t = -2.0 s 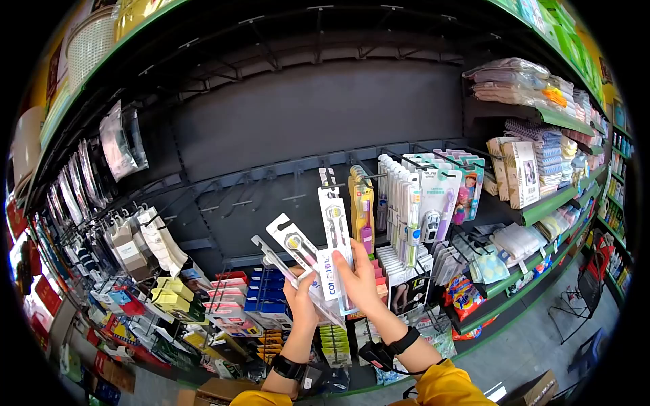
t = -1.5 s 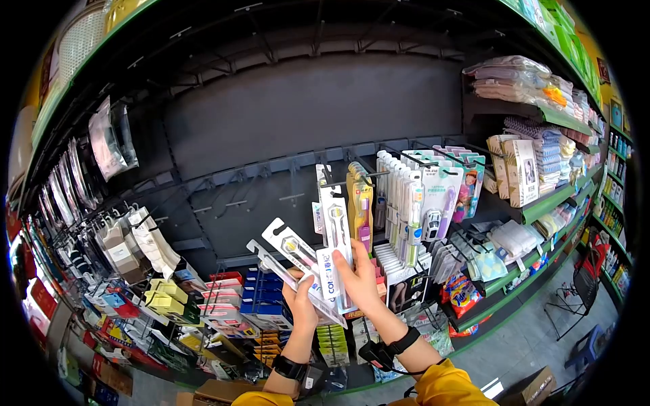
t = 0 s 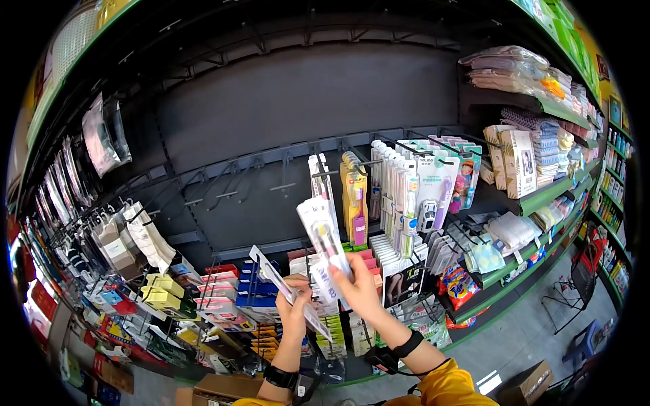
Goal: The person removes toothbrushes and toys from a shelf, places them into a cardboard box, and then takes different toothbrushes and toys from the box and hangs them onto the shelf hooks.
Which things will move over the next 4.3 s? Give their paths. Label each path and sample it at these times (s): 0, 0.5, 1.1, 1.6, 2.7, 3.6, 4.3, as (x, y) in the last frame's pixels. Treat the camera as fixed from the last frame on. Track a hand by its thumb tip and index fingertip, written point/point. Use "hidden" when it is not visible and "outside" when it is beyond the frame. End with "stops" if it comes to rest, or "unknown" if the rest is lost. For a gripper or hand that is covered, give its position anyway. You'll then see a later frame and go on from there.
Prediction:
white Colgate toothbrush pack: (329, 252) (334, 228) (328, 200) (325, 205) hidden hidden hidden
white toothbrush pack with yellow-green emblem: (320, 254) (328, 229) (322, 201) hidden hidden hidden hidden
white Colgate toothbrush pack: (289, 293) (282, 295) (280, 290) (320, 266) (329, 225) (307, 228) hidden
left hand: (308, 290)/(302, 284) (302, 293)/(296, 288) (303, 287)/(294, 281) (338, 273)/(314, 268) (317, 246)/(310, 234) (268, 372)/(275, 376) outside
right hand: (334, 267)/(338, 258) (335, 237)/(340, 235) (326, 217)/(335, 214) (336, 305)/(338, 299) (340, 237)/(342, 237) (272, 352)/(283, 367) outside

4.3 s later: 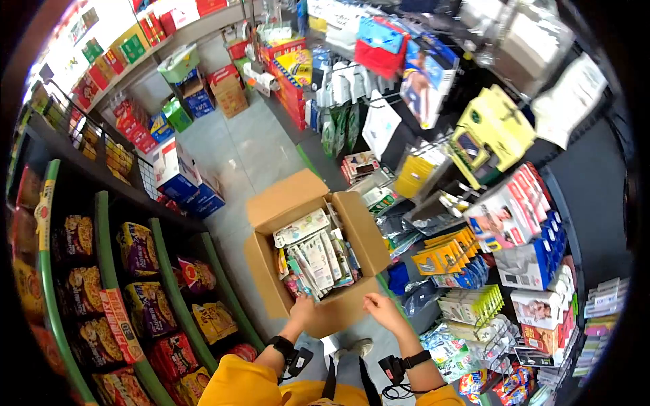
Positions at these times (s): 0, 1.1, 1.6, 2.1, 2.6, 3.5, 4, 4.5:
left hand: (319, 303)/(310, 296) (295, 294)/(299, 283) (301, 287)/(308, 278) (300, 293)/(304, 282) (309, 271)/(308, 264) (305, 257)/(305, 252) (290, 238)/(290, 224) (289, 229)/(298, 224)
right hand: (364, 299)/(364, 297) (332, 272)/(340, 264) (342, 268)/(346, 261) (308, 275)/(306, 271) (322, 271)/(324, 264) (312, 273)/(321, 267) (332, 272)/(336, 268) (339, 271)/(345, 268)

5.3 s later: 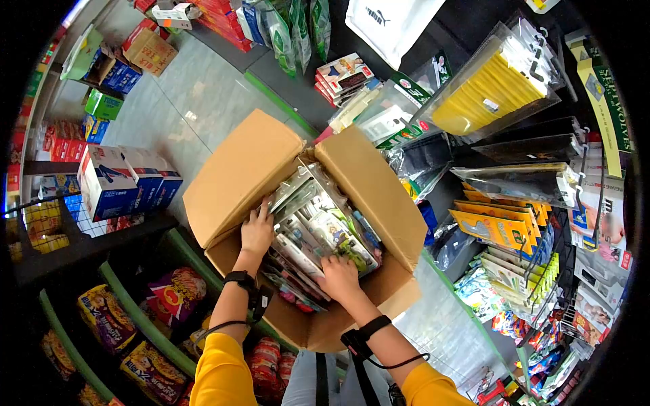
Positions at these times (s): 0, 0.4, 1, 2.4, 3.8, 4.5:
white pack with cartoon print: (288, 191) (288, 189) (276, 200) (276, 200) hidden hidden
left hand: (268, 225)/(267, 214) (260, 229)/(264, 222) (280, 296)/(265, 272) (304, 311)/(310, 296) outside/(367, 405) unknown
right hand: (323, 273)/(326, 261) (344, 262)/(351, 250) (340, 272)/(342, 249) (344, 282)/(340, 270) (369, 376)/(379, 363) unknown

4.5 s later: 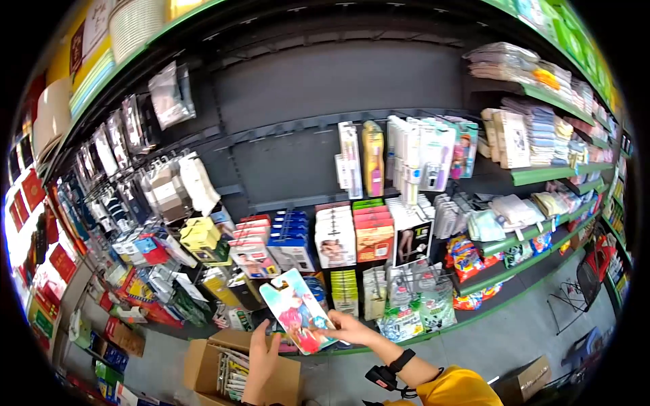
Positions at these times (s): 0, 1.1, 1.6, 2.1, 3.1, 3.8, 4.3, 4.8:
teal children's toothbrush pack with pink doll: (299, 312) (379, 255) (427, 194) (466, 175) (464, 152) (457, 149) stops
left hand: (281, 332)/(270, 320) (363, 280)/(364, 281) (408, 225)/(407, 211) (455, 200)/(451, 191) (454, 172)/(449, 158) (459, 188)/(450, 174) (388, 279)/(384, 273) (262, 370)/(260, 369)
right hand: (321, 327)/(327, 323) (400, 284)/(400, 270) (446, 224)/(448, 213) (480, 201)/(479, 191) (477, 167)/(478, 161) (473, 177)/(475, 168) (374, 254)/(381, 263) (233, 358)/(234, 358)

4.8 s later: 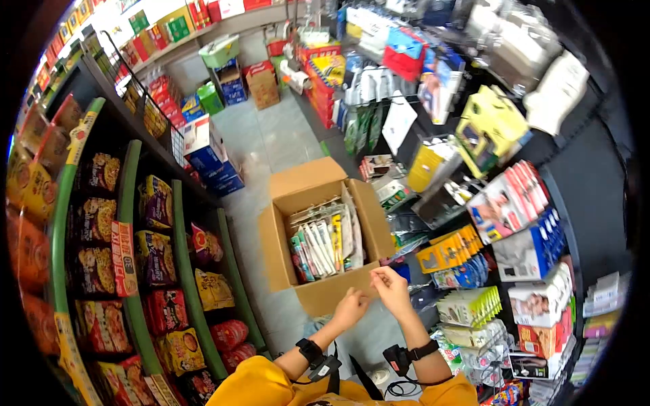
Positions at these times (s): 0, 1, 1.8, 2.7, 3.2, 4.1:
teal children's toothbrush pack with pink doll: (303, 258) (294, 241) (363, 264) hidden hidden hidden
teal children's toothbrush pack with pink doll: hidden hidden (374, 272) outside hidden hidden
left hand: (369, 300)/(368, 293) (283, 249)/(291, 251) (354, 265)/(349, 264) unknown
right hand: (374, 273)/(373, 272) (296, 254)/(304, 245) (375, 274)/(378, 258) unknown

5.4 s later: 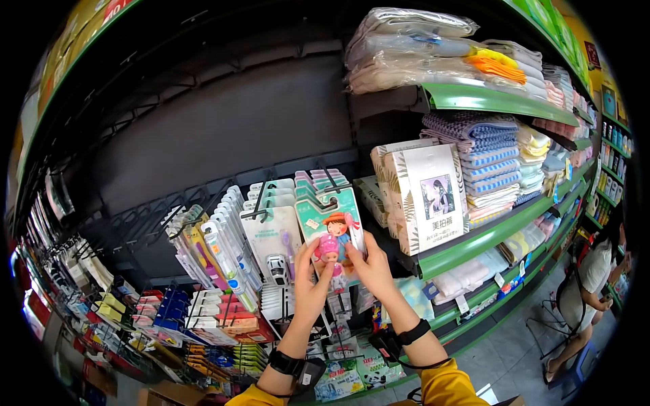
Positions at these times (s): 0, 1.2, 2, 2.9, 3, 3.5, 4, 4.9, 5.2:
teal children's toothbrush pack with pink doll: (332, 235) (325, 248) (325, 248) hidden hidden hidden hidden hidden hidden
bunch of white toothbrush packs: outside outside outside outside outside outside outside outside (142, 396)
left hand: (330, 261)/(318, 240) (310, 277)/(291, 254) (169, 391)/(168, 383) outside outside outside outside outside (135, 403)/(137, 400)
right hand: (349, 247)/(354, 234) (337, 277)/(341, 249) (185, 392)/(181, 381) outside outside outside outside outside outside/(148, 400)

